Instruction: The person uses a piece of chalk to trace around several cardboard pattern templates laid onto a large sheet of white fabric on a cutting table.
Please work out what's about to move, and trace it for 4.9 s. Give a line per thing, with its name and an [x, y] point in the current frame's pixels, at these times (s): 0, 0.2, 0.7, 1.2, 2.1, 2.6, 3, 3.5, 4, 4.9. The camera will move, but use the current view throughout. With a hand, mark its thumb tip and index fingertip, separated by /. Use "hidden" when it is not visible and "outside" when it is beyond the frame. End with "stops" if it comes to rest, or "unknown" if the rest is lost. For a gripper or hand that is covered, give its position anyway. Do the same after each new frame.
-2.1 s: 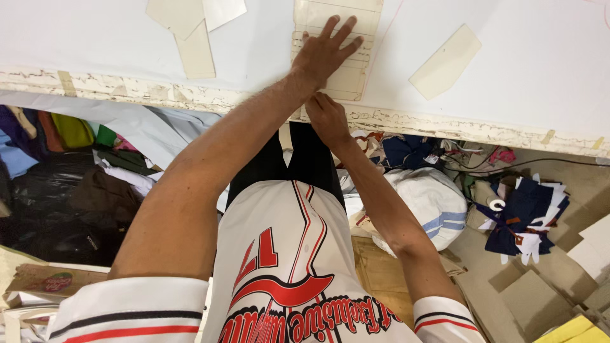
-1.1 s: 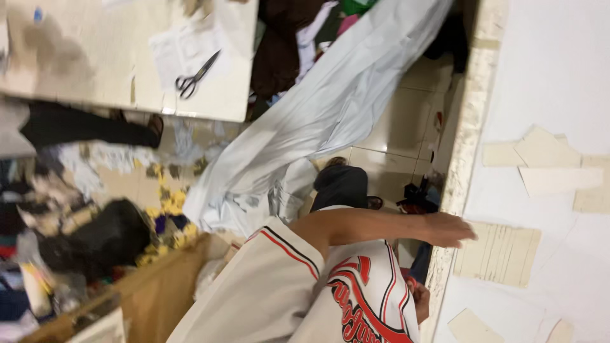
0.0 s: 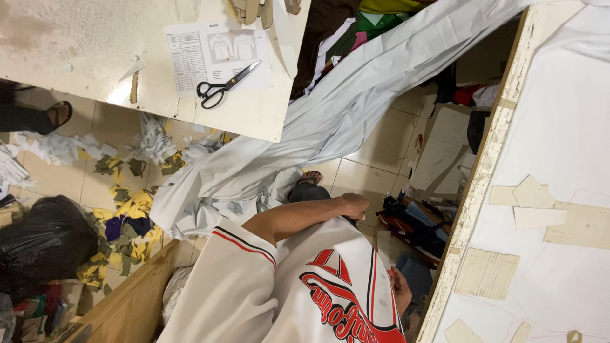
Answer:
red tailor's chalk: [392, 272] [392, 277] [417, 295] [440, 311] [458, 301] [471, 301] [472, 300] [480, 301] [485, 302] [496, 304]
square lined cardboard template: [487, 273] [487, 273] [487, 273] [487, 273] [485, 270] [478, 266] stops
left hand: [365, 222]/[359, 213] [361, 226]/[355, 218] [406, 253]/[399, 242] [469, 293]/[475, 276] [458, 288]/[493, 287] [451, 286]/[482, 284] [450, 286]/[480, 287] [449, 284]/[479, 288] [446, 283]/[476, 285] [446, 281]/[493, 288]
right hand: [390, 274]/[391, 269] [393, 277]/[394, 273] [405, 290]/[406, 285] [443, 310]/[440, 304] [460, 302]/[461, 302] [472, 300]/[475, 300] [471, 300]/[475, 300] [479, 300]/[484, 302] [484, 301]/[489, 302] [496, 303]/[500, 304]

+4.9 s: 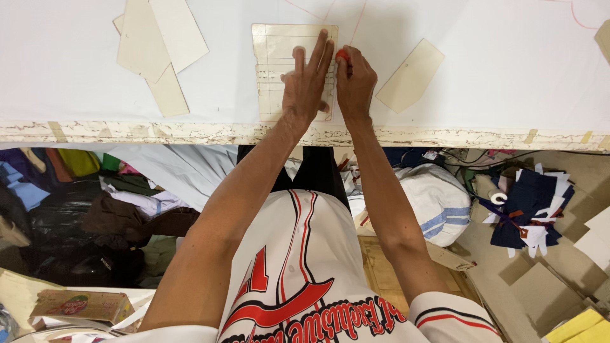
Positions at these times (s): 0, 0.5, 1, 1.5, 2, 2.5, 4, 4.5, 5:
red tailor's chalk: [342, 55] [344, 44] [344, 18] [364, 76] [306, 29] [264, 17] [328, 73] [254, 17] [246, 18]
left hand: [326, 112]/[327, 38] [322, 110]/[329, 39] [322, 111]/[329, 39] [320, 101]/[315, 52] [311, 82]/[290, 41] [299, 84]/[272, 38] stops
right hand: [341, 56]/[342, 47] [342, 44]/[342, 37] [340, 12]/[339, 9] [366, 77]/[366, 76] [307, 27]/[304, 25] [264, 17]/[262, 13] [327, 72]/[328, 67] [258, 19]/[253, 14] [247, 19]/[247, 17]

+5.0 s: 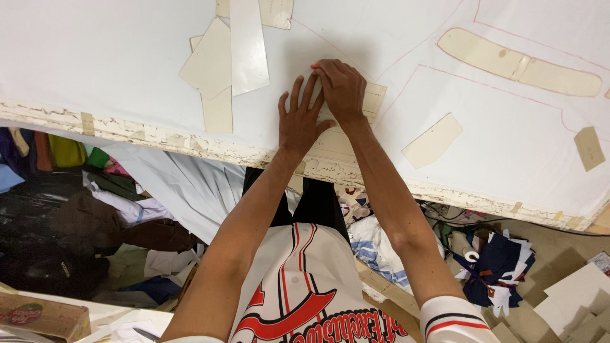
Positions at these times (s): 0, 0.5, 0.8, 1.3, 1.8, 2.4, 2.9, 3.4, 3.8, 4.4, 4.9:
red tailor's chalk: [315, 66] [374, 81] [391, 86] [364, 157] [360, 158] [351, 151] [304, 127] [304, 122] [299, 140] [348, 125] [304, 122]
left hand: [337, 126]/[324, 85] [336, 125]/[327, 82] [335, 126]/[326, 83] [330, 130]/[324, 84] [327, 129]/[323, 83] [313, 118]/[319, 83] [306, 109]/[319, 84] [305, 107]/[321, 80] [306, 108]/[321, 80] [315, 135]/[326, 114] [326, 165]/[326, 140]
right hand: [316, 67]/[317, 65] [378, 84]/[376, 81] [396, 89]/[396, 87] [365, 158]/[367, 142] [362, 159]/[364, 141] [350, 152]/[353, 143] [303, 130]/[304, 121] [303, 123]/[303, 115] [299, 141]/[299, 137] [347, 126]/[350, 124] [303, 125]/[303, 119]

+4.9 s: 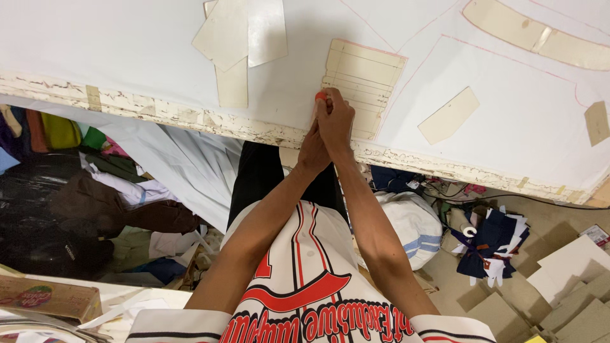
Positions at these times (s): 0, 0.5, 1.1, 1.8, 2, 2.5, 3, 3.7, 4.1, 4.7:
red tailor's chalk: [321, 96] [323, 90] [329, 68] [338, 35] [353, 32] [334, 34] [414, 101] [404, 88] [401, 86] [398, 87]
left hand: [341, 142]/[342, 115] [342, 142]/[342, 119] [339, 137]/[345, 117] [333, 135]/[349, 112] [338, 117]/[341, 93] [334, 84]/[331, 51] [333, 92]/[331, 58] [340, 108]/[335, 63] [338, 110]/[342, 72] [340, 111]/[344, 74]
right hand: [321, 99]/[321, 94] [321, 94]/[323, 86] [327, 68]/[328, 63] [336, 31]/[335, 26] [352, 33]/[351, 27] [336, 33]/[334, 33] [414, 101]/[413, 100] [404, 90]/[406, 85] [401, 87]/[402, 86] [400, 91]/[402, 87]

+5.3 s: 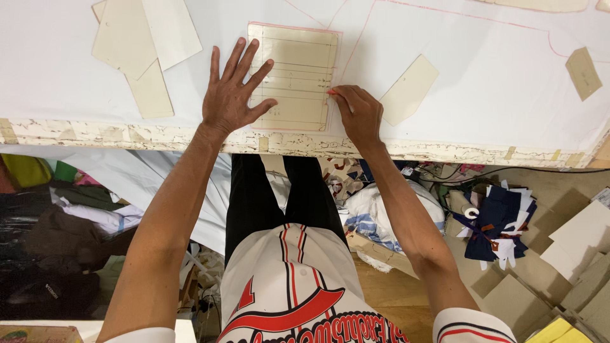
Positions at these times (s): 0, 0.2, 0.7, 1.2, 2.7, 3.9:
red tailor's chalk: [332, 91] [327, 91] [348, 100] [333, 125] [247, 57] [247, 87]
left hand: [280, 104]/[274, 61] [279, 104]/[274, 61] [274, 103]/[267, 65] [283, 125]/[279, 97] [278, 125]/[276, 97] [288, 122]/[282, 103]
right hand: [335, 94]/[334, 90] [329, 95]/[332, 90] [348, 105]/[347, 104] [333, 127]/[333, 121] [252, 57]/[248, 55] [249, 87]/[248, 86]

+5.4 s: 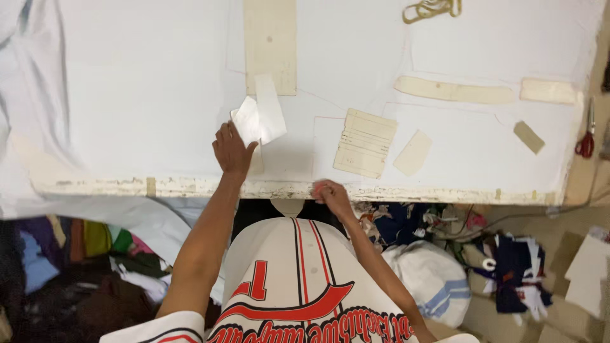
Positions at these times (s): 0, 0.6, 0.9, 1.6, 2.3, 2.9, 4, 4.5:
red tailor's chalk: [318, 190] [292, 147] [300, 148] [321, 150] [317, 159] hidden hidden hidden
pale tapered cardboard strip template: [270, 110] [270, 110] [268, 104] [301, 139] [300, 146] [296, 148] [301, 147] [301, 147]
short five-sided cardboard template: [246, 122] [242, 131] [224, 149] [209, 146] [211, 146] [211, 146] hidden [211, 145]
glossy beige cardboard strip template: [253, 152] [253, 152] [253, 152] [253, 152] [253, 152] [253, 152] [253, 152] [241, 136]
left hand: [257, 144]/[230, 123] [237, 140]/[225, 141] [221, 159]/[215, 163] [243, 152]/[226, 136] [284, 166]/[293, 144] [292, 148]/[286, 145] [231, 144]/[212, 119] [206, 151]/[190, 144]
right hand: [320, 185]/[312, 185] [290, 145]/[290, 137] [262, 125]/[286, 116] [305, 148]/[312, 151] [304, 156]/[312, 160] [350, 157]/[349, 160] [309, 170]/[311, 179] [251, 166]/[256, 149]

